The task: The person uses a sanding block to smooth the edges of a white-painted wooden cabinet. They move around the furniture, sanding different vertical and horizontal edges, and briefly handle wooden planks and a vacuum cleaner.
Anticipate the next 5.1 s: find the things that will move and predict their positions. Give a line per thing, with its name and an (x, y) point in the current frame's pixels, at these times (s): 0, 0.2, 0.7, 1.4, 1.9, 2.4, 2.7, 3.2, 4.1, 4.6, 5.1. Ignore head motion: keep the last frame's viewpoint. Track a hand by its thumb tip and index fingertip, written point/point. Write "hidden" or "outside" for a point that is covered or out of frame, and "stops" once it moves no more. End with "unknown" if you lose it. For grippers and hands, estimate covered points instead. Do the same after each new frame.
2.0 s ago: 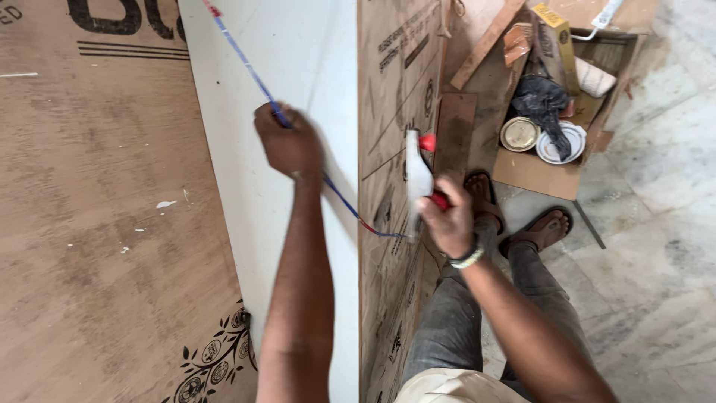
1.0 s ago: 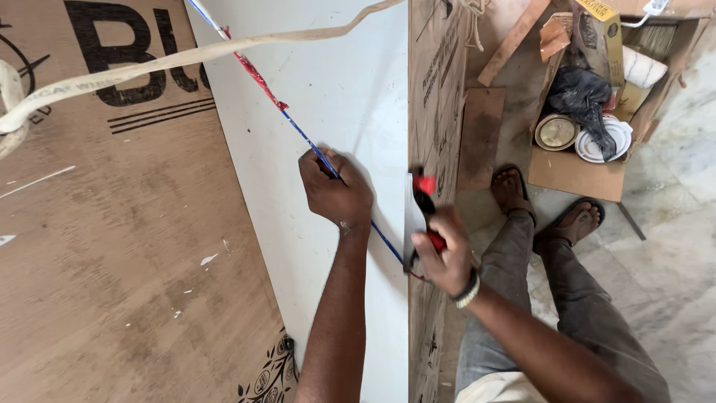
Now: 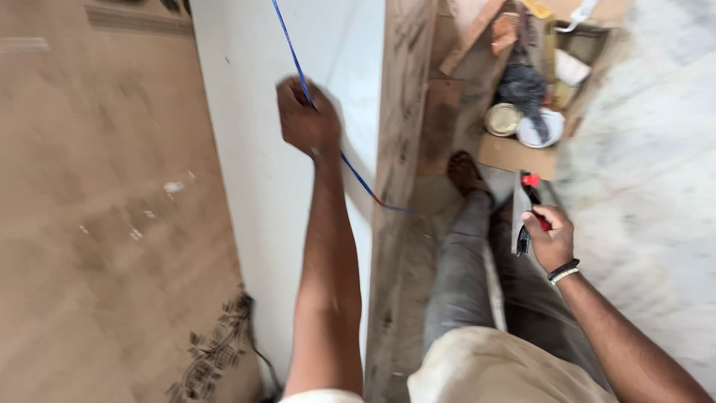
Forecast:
metal hand plane with red handles: (525, 210) (627, 227) (617, 253) (389, 150) (409, 47) outside (402, 62) outside outside (397, 33) outside
blue and red electrical wire: (309, 98) (318, 122) (236, 219) (303, 110) (312, 111) (309, 115) (306, 112) (305, 117) (304, 112) stops
left hand: (306, 87)/(303, 88) (319, 119)/(317, 121) (249, 214)/(258, 215) (283, 97)/(269, 94) (284, 98)/(270, 94) (289, 96)/(274, 93) stops
right hand: (527, 218)/(534, 213) (621, 236)/(626, 233) (607, 253)/(610, 248) (390, 159)/(400, 155) (410, 73)/(412, 69) outside (403, 71)/(403, 76) outside outside (401, 37)/(401, 50) outside

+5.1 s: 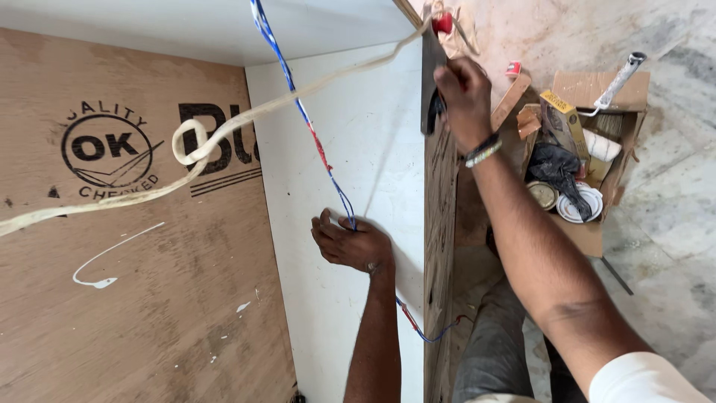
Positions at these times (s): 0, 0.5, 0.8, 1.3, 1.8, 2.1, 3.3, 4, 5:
metal hand plane with red handles: (434, 76) (506, 245) (523, 361) outside outside outside outside outside outside
blue and red electrical wire: (351, 222) (351, 219) (288, 212) (430, 249) (494, 266) stops
left hand: (340, 217)/(324, 214) (339, 223)/(321, 219) (347, 217)/(340, 215) outside/(491, 387) outside outside outside outside outside
right hand: (438, 66)/(441, 78) (528, 232)/(503, 234) (536, 362)/(515, 360) outside outside outside outside outside outside

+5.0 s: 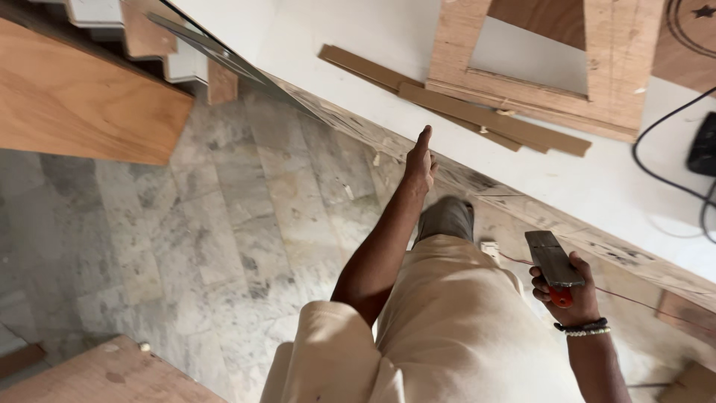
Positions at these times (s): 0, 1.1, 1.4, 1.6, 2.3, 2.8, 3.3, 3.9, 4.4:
metal hand plane with red handles: (554, 263) (396, 160) (397, 157) (398, 151) (411, 161) (421, 170) (422, 167) (436, 179) (309, 113)
left hand: (427, 128)/(435, 136) (332, 87)/(345, 102) (327, 92)/(335, 107) (312, 81)/(327, 95) (387, 163)/(391, 168) (396, 163)/(401, 164) (400, 167)/(402, 169) (414, 173)/(413, 178) (291, 106)/(293, 111)
right hand: (574, 252)/(539, 252) (410, 149)/(389, 154) (411, 144)/(389, 152) (417, 140)/(389, 147) (434, 144)/(401, 145) (446, 159)/(419, 162) (444, 168)/(430, 171) (448, 186)/(441, 185) (315, 115)/(311, 117)

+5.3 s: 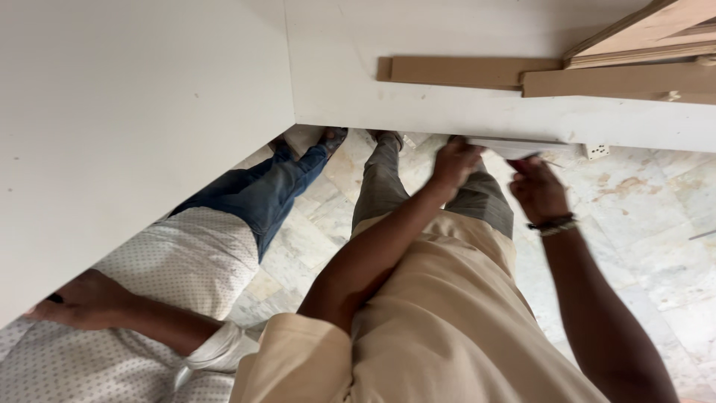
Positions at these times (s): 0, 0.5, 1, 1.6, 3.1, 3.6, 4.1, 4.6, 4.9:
metal hand plane with red handles: (512, 149) (379, 147) (501, 149) (354, 138) (472, 193) (486, 232) (389, 319) outside (378, 377)
left hand: (480, 143)/(481, 144) (352, 130)/(357, 132) (471, 142)/(473, 139) (329, 133)/(333, 135) (406, 215)/(411, 185) (468, 271)/(437, 222) (353, 367)/(351, 328) outside/(326, 389) (345, 401)/(341, 367)
right hand: (538, 160)/(532, 161) (392, 153)/(385, 150) (517, 160)/(508, 152) (369, 150)/(364, 148) (512, 231)/(502, 207) (509, 231)/(509, 208) (418, 294)/(400, 282) outside/(361, 397) (383, 376)/(375, 345)

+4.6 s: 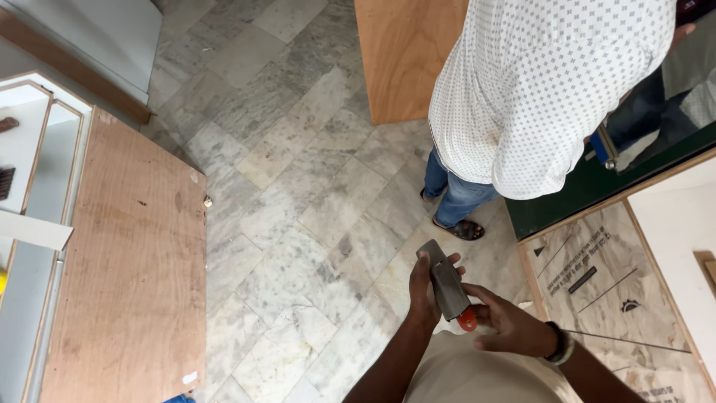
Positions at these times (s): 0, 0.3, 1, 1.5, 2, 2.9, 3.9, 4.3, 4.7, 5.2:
metal hand plane with red handles: (445, 282) (496, 302) outside outside outside (656, 291) (665, 302) (658, 277) (638, 246) (634, 232)
left hand: (422, 255)/(440, 247) (490, 269)/(495, 260) (662, 319)/(644, 348) (699, 315)/(644, 321) (707, 381)/outside (660, 286)/(645, 285) (674, 299)/(653, 297) (671, 278)/(652, 284) (647, 246)/(633, 249) (640, 232)/(629, 243)
right hand: (480, 331)/(460, 288) (520, 307)/(500, 294) outside outside outside outside stops

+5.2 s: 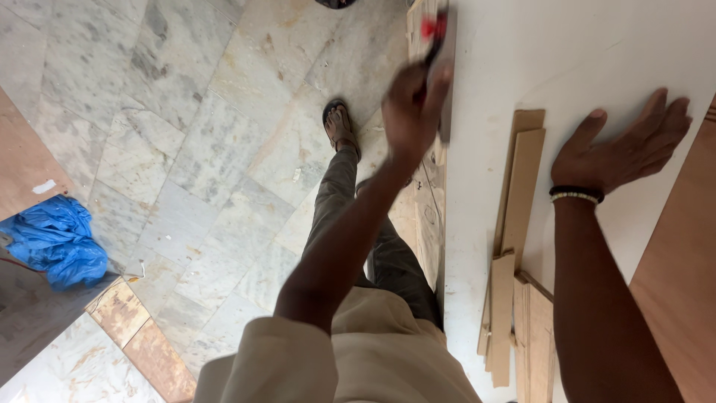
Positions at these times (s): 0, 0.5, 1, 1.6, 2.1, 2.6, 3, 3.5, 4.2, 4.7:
metal hand plane with red handles: (441, 69) (439, 44) (442, 28) (440, 7) (407, 195) (423, 262) (473, 316) (477, 323) (450, 364) (387, 355)
left hand: (445, 73)/(430, 90) (442, 41)/(437, 50) (440, 18)/(441, 31) outside (394, 182)/(401, 202) (421, 289)/(423, 270) (434, 235)/(422, 242) (479, 224)/(464, 223) (429, 375)/(408, 345) (400, 358)/(419, 323)
right hand: (599, 107)/(665, 95) (598, 110)/(664, 98) (602, 105)/(668, 94) (602, 100)/(674, 84) (607, 119)/(675, 99) (424, 290)/(410, 261) (463, 313)/(453, 300) (464, 322)/(465, 322) (447, 381)/(451, 342) (386, 360)/(389, 341)

